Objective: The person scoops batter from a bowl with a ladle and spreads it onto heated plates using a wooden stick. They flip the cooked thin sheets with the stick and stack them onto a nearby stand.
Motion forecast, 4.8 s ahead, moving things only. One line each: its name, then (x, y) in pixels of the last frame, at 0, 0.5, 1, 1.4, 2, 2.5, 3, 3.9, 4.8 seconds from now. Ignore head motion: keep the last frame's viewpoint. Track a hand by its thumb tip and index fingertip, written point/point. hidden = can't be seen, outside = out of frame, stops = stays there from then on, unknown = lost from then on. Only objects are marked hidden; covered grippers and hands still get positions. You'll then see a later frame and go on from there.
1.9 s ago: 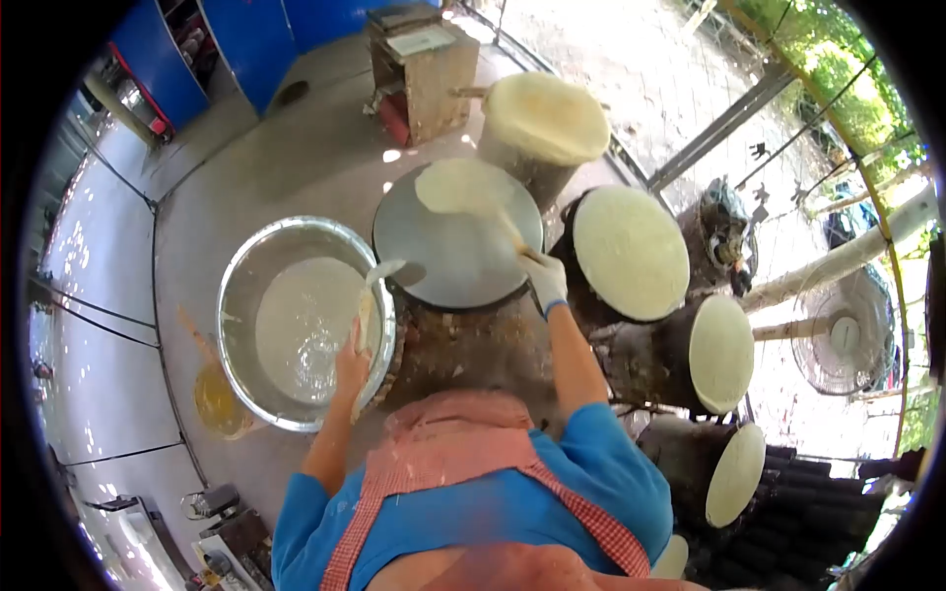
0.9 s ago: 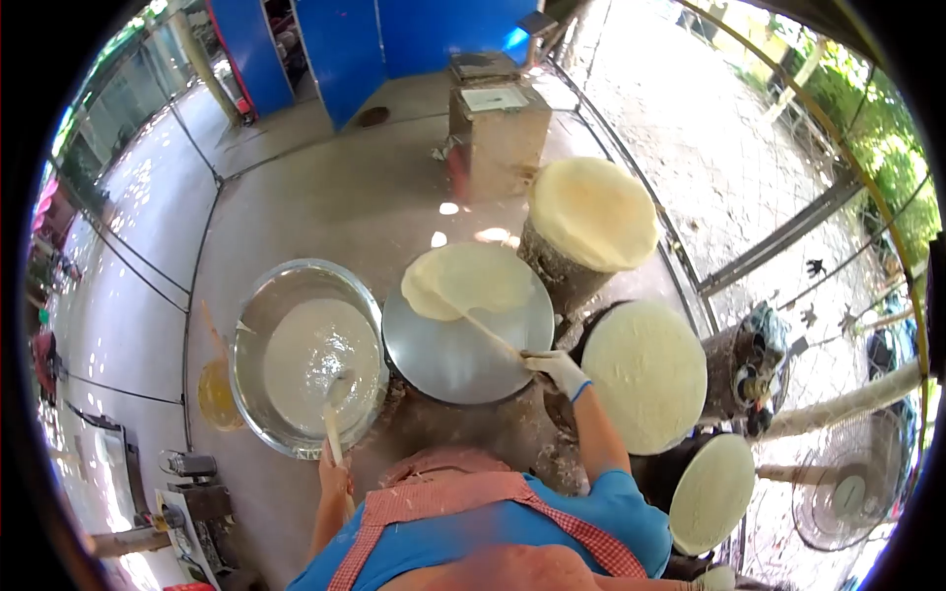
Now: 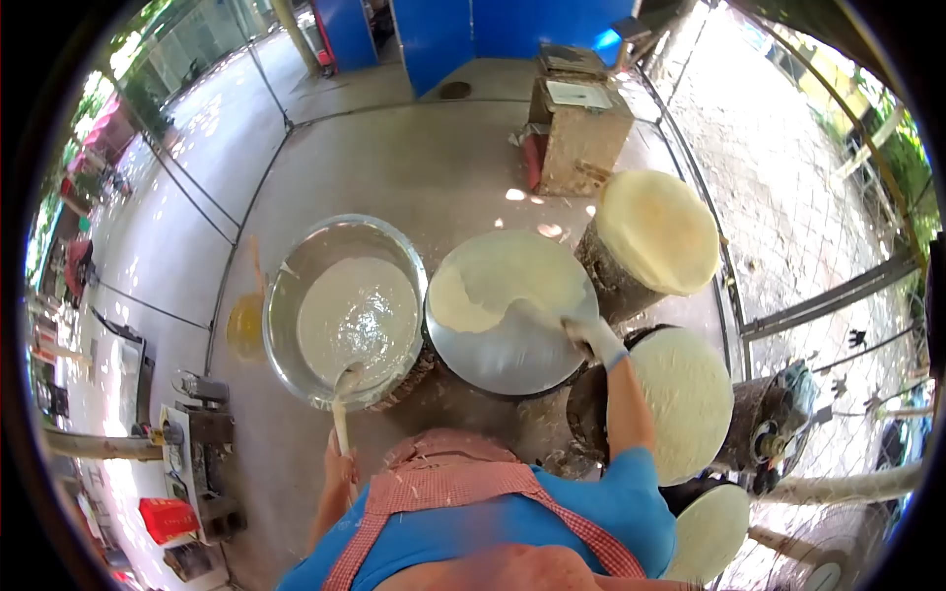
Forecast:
metal ladle with pale handle: (340, 409) (333, 424) (317, 423) (292, 437) (296, 452) (333, 444) (374, 441) (340, 429) (424, 376)
flat wooden stick: (544, 318) (504, 281) (552, 420) (485, 424) (446, 403) (539, 407) (586, 321) (593, 329) (501, 405)
left hand: (353, 451)/(339, 424) (349, 465)/(335, 441) (320, 453)/(312, 426) (286, 468)/(293, 450) (293, 475)/(291, 484) (321, 465)/(313, 478) (361, 465)/(352, 476) (331, 445)/(321, 454) (422, 388)/(424, 393)
right hand: (564, 332)/(562, 329) (553, 313)/(550, 314) (558, 490)/(559, 481) (476, 469)/(486, 467) (462, 439)/(476, 433) (536, 450)/(547, 444) (588, 356)/(591, 354) (584, 383)/(586, 385) (503, 460)/(515, 454)

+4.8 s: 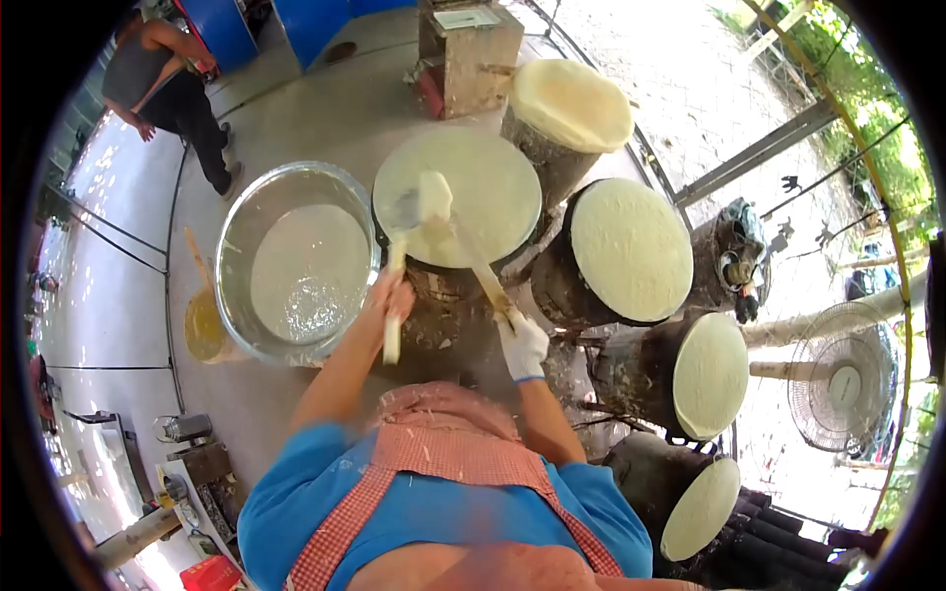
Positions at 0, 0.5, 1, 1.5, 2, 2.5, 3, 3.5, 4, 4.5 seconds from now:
metal ladle with pale handle: (398, 259) (404, 316) (551, 306) (557, 412) (565, 406) (496, 387) (433, 346) (452, 316) (406, 320) (307, 342)
flat wooden stick: (479, 264) (489, 315) (601, 356) (671, 382) (790, 394) (797, 272) (709, 46) (671, 94) (601, 85) (314, 291)
thin round cooked sheet: (709, 375) (709, 375) (709, 375) (714, 376) (752, 371) (777, 349) (661, 107) (574, 99) stops
left hand: (399, 271)/(402, 276) (393, 327)/(381, 352) (529, 407)/(549, 421) (542, 418)/(532, 429) (551, 415)/(540, 427) (487, 391)/(476, 410) (424, 364)/(435, 358) (450, 342)/(464, 327) (404, 340)/(418, 334) (312, 337)/(320, 345)
right hand: (499, 319)/(509, 311) (512, 369)/(523, 356) (656, 329)/(649, 312) (686, 431)/(695, 420) (776, 417)/(777, 415) (817, 314)/(818, 315) (716, 80)/(712, 85) (629, 113)/(628, 112) (604, 127)/(607, 133) (340, 268)/(349, 259)

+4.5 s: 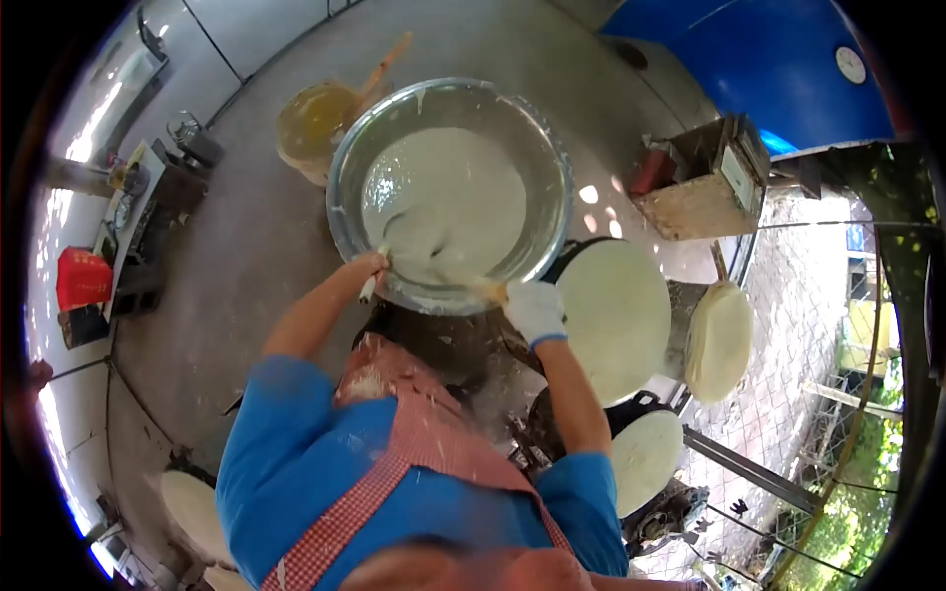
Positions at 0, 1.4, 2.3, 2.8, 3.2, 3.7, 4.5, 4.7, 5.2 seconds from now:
metal ladle with pale handle: (383, 259) (543, 405) (596, 570) (614, 570) (594, 530) (594, 544) (558, 534) (555, 532) (543, 520)
flat wooden stick: (463, 278) (540, 467) outside outside (580, 589) outside (579, 583) outside (600, 584)
left hand: (391, 261)/(389, 274) (507, 400)/(485, 415) (584, 566)/(596, 567) (599, 564)/(616, 565) (573, 523)/(589, 521) (574, 539)/(596, 538) (534, 542)/(552, 529) (529, 543)/(546, 529) (516, 533)/(532, 516)
right hand: (507, 299)/(518, 297) (501, 516)/(499, 505) outside outside (551, 590)/(552, 588) outside outside outside outside

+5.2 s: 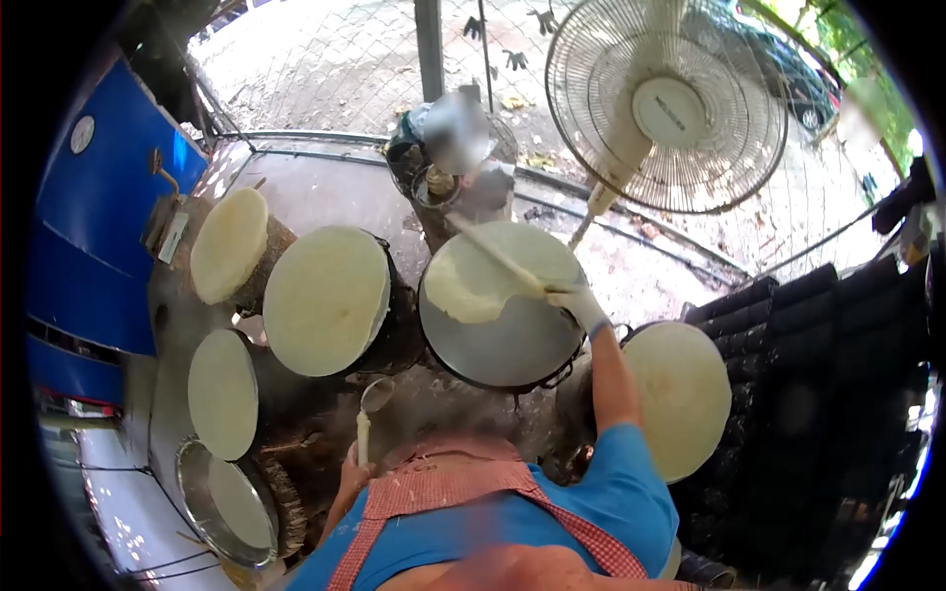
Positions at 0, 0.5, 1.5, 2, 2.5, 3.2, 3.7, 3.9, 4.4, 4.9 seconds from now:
metal ladle with pale handle: (364, 426) (356, 437) (286, 468) (310, 460) (341, 453) (363, 446) (339, 440) (343, 432) (404, 352) (388, 409)
flat wooden stick: (503, 259) (477, 287) (451, 407) (466, 403) (543, 367) (532, 331) (539, 351) (557, 337) (564, 370) (466, 413)
left hand: (373, 464)/(363, 439) (366, 475)/(359, 450) (278, 499)/(289, 489) (299, 490)/(296, 500) (329, 476)/(321, 488) (347, 462)/(341, 483) (328, 464)/(317, 476) (331, 448)/(322, 460) (412, 369)/(405, 361) (384, 418)/(384, 423)
right hand: (553, 299)/(550, 292) (542, 304)/(539, 297) (443, 441)/(454, 437) (468, 436)/(479, 430) (540, 420)/(542, 416) (530, 366)/(534, 360) (535, 400)/(539, 393) (554, 369)/(560, 369) (561, 422)/(571, 421) (482, 466)/(495, 460)

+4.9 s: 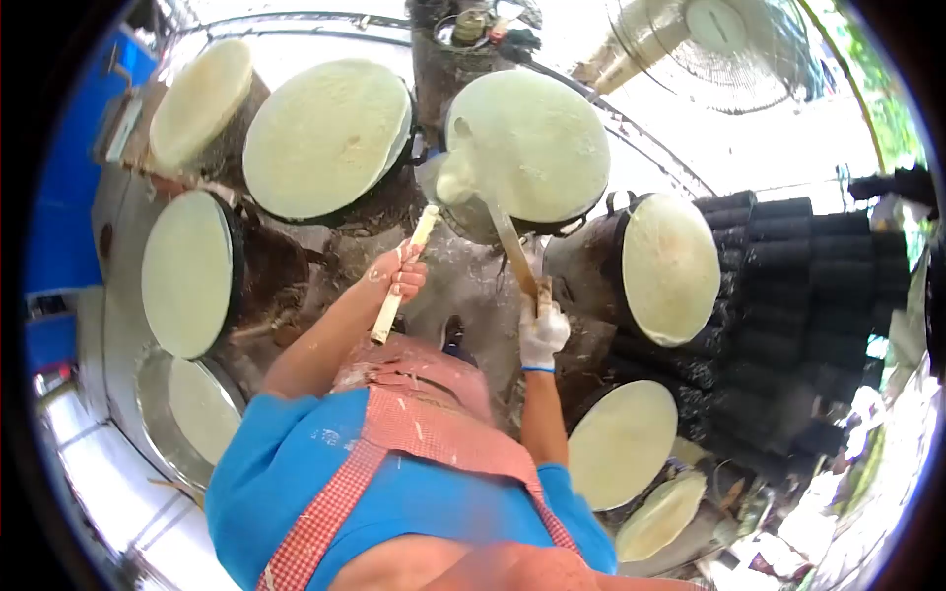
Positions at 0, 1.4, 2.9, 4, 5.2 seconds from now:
metal ladle with pale handle: (423, 233) (313, 388) (290, 338) (246, 333) (545, 330)
flat wooden stick: (508, 241) (332, 253) (326, 146) (330, 227) (626, 364)
left hand: (416, 246)/(416, 251) (319, 406)/(327, 407) (296, 350)/(307, 354) (259, 370)/(262, 344) (530, 331)/(524, 340)
right hand: (525, 301)/(540, 294) (414, 216)/(395, 194) (383, 166)/(388, 155) (379, 255)/(380, 247) (610, 426)/(623, 424)

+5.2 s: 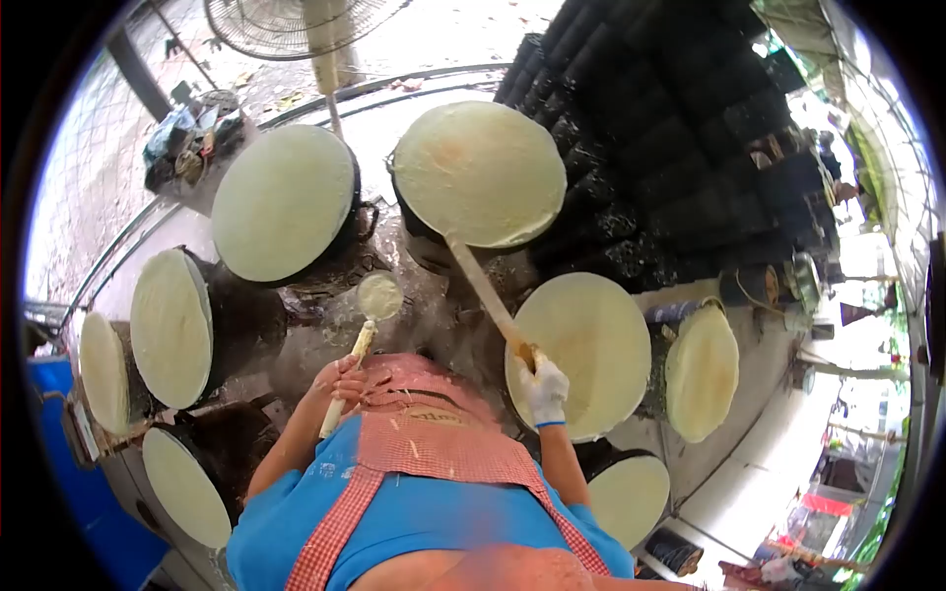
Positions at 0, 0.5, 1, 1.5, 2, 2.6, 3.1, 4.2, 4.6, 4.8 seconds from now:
metal ladle with pale handle: (362, 341) (341, 338) (337, 313) (349, 305) (421, 361) (485, 394) (378, 478) (321, 583) outside hidden
flat wooden stick: (486, 295) (398, 239) (514, 72) (666, 18) (832, 322) (736, 432) (514, 301) (294, 579) outside outside
thin round cooked sheet: (479, 173) (473, 167) (491, 135) (592, 89) (725, 333) (715, 384) (696, 401) hidden hidden hidden
left hand: (353, 352)/(346, 366) (338, 346)/(333, 355) (334, 326)/(329, 331) (342, 317)/(337, 318) (407, 367)/(394, 380) (463, 405)/(475, 414) (379, 478)/(388, 487) (318, 586)/(319, 580) outside unknown
right hand: (519, 362)/(535, 349) (484, 240)/(485, 229) (548, 137)/(555, 137) (672, 81)/(680, 86) (793, 360)/(794, 363) (697, 434)/(693, 434) (553, 363)/(554, 361) (291, 570)/(285, 559) outside outside

